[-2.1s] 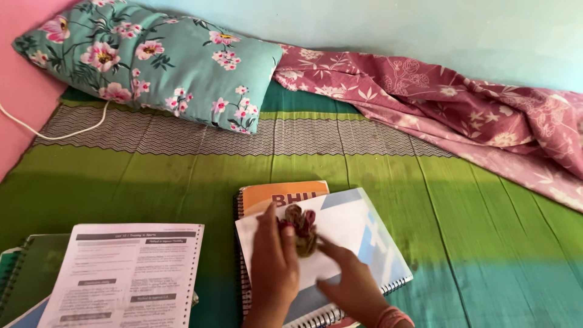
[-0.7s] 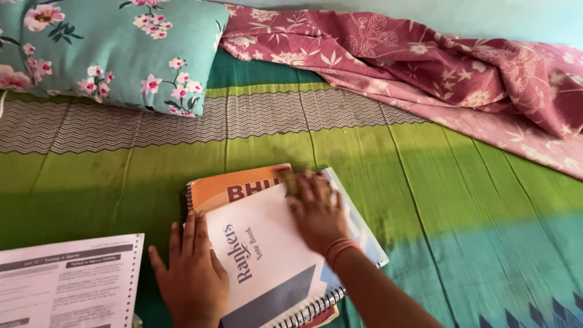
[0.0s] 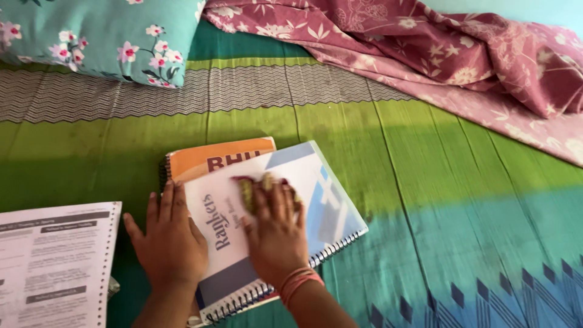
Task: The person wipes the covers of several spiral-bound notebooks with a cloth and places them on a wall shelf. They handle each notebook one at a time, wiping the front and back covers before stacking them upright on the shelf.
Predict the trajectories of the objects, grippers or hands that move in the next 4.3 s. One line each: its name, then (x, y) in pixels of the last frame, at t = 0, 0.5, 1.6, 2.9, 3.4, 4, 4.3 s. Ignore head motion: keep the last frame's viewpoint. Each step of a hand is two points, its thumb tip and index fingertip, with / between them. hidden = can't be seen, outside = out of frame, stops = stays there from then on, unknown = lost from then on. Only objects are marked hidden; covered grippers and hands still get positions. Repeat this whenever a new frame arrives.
crumpled yellow and maroon cloth: (264, 193) (267, 240) (368, 205) stops
white Rankers spiral notebook with dark blue back: (269, 228) (270, 231) (252, 269) hidden hidden hidden hidden
left hand: (188, 219)/(178, 184) (187, 218)/(180, 186) (177, 286)/(158, 262) unknown
right hand: (247, 217)/(261, 182) (263, 273)/(266, 231) (318, 286)/(279, 255) unknown

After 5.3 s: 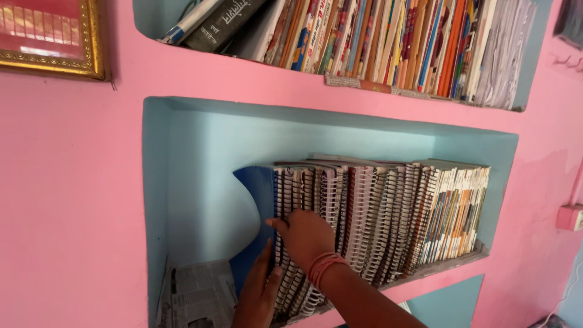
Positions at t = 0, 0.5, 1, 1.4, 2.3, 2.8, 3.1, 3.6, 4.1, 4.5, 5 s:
white Rankers spiral notebook with dark blue back: (260, 239) (263, 237) (273, 242) hidden hidden hidden hidden hidden hidden hidden hidden
left hand: (279, 261)/(268, 241) (276, 262)/(260, 236) (370, 273)/(361, 235) (495, 322)/(485, 288) outside outside outside outside outside outside outside
right hand: (266, 218)/(290, 239) (297, 248)/(319, 272) (381, 286)/(382, 287) outside/(516, 322) outside outside outside outside outside outside outside

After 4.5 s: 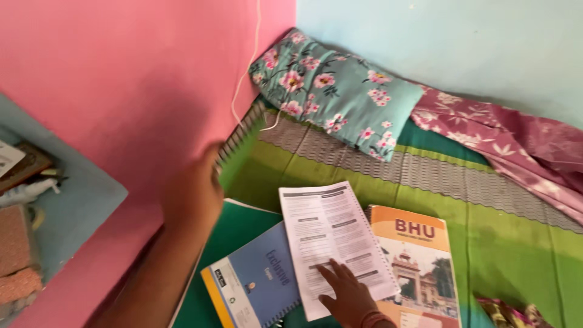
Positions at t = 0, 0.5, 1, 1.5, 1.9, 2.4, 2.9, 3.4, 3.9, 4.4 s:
crumpled yellow and maroon cloth: (512, 314) (512, 314) (498, 318) (422, 257) (388, 232) (390, 232) (445, 264) (417, 286) (409, 303) outside
green PUVI spiral notebook: (240, 150) (361, 243) (387, 285) (385, 280) (392, 280) (392, 280) (382, 283) (380, 278) (378, 273) (373, 260)
white printed sheet with punched edge: (335, 248) (312, 234) stops
left hand: (217, 170)/(222, 141) (367, 220)/(356, 201) (388, 281)/(387, 244) (377, 275)/(373, 240) (365, 271)/(361, 243) (367, 273)/(363, 243) (377, 272)/(374, 240) (382, 270)/(379, 243) stops
right hand: (322, 299)/(320, 267) (446, 263)/(425, 264) outside/(528, 304) (427, 263)/(428, 241) (384, 243)/(385, 217) (385, 243)/(387, 217) (441, 261)/(455, 242) (415, 297)/(418, 269) (405, 315)/(409, 287) outside/(459, 316)

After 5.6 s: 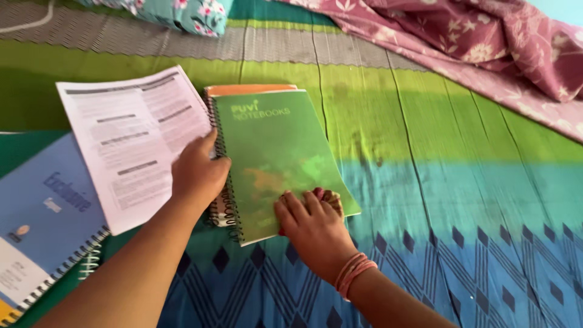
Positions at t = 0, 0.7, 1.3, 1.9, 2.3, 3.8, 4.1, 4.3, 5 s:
crumpled yellow and maroon cloth: (319, 205) (347, 193) (247, 129) (220, 92) (195, 133) (267, 174) (309, 165) (273, 187) (322, 235)
green PUVI spiral notebook: (278, 162) (260, 149) (267, 155) (269, 152) (270, 153) (256, 151) (252, 154) (254, 156) (189, 66)
left hand: (226, 159)/(212, 131) (203, 150)/(200, 128) (199, 156)/(197, 140) (200, 156)/(198, 144) (202, 160)/(198, 150) (192, 149)/(190, 131) (192, 147)/(190, 128) (190, 147)/(189, 129) (99, 58)/(104, 24)
right hand: (288, 227)/(281, 197) (346, 185)/(357, 166) (240, 159)/(247, 127) (215, 112)/(227, 88) (216, 159)/(208, 145) (260, 205)/(255, 174) (299, 186)/(307, 160) (262, 221)/(268, 190) (312, 143)/(321, 118)

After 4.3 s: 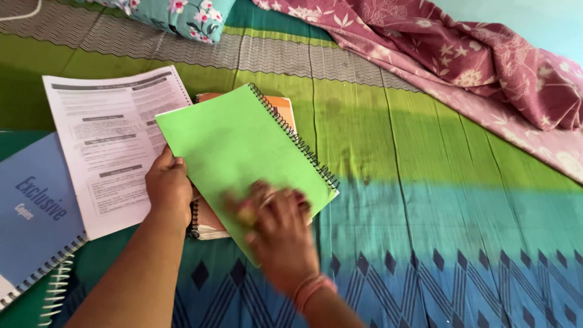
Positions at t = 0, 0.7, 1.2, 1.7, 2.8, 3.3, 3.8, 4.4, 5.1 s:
crumpled yellow and maroon cloth: (262, 205) (311, 237) stops
green PUVI spiral notebook: (246, 169) (183, 88) hidden hidden hidden hidden hidden hidden hidden
left hand: (181, 157)/(181, 138) (91, 77)/(98, 42) unknown
right hand: (250, 237)/(257, 205) (303, 165)/(314, 138) unknown

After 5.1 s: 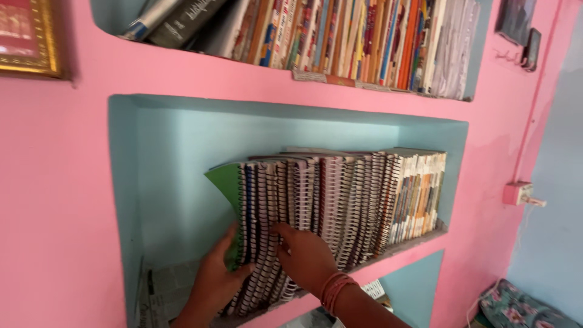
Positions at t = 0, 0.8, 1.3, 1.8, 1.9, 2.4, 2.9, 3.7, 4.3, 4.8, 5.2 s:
left hand: (253, 263)/(234, 220) (432, 265)/(436, 230) outside outside outside outside outside outside outside outside outside
right hand: (279, 248)/(273, 231) (461, 280)/(449, 253) outside outside outside outside outside outside outside outside outside

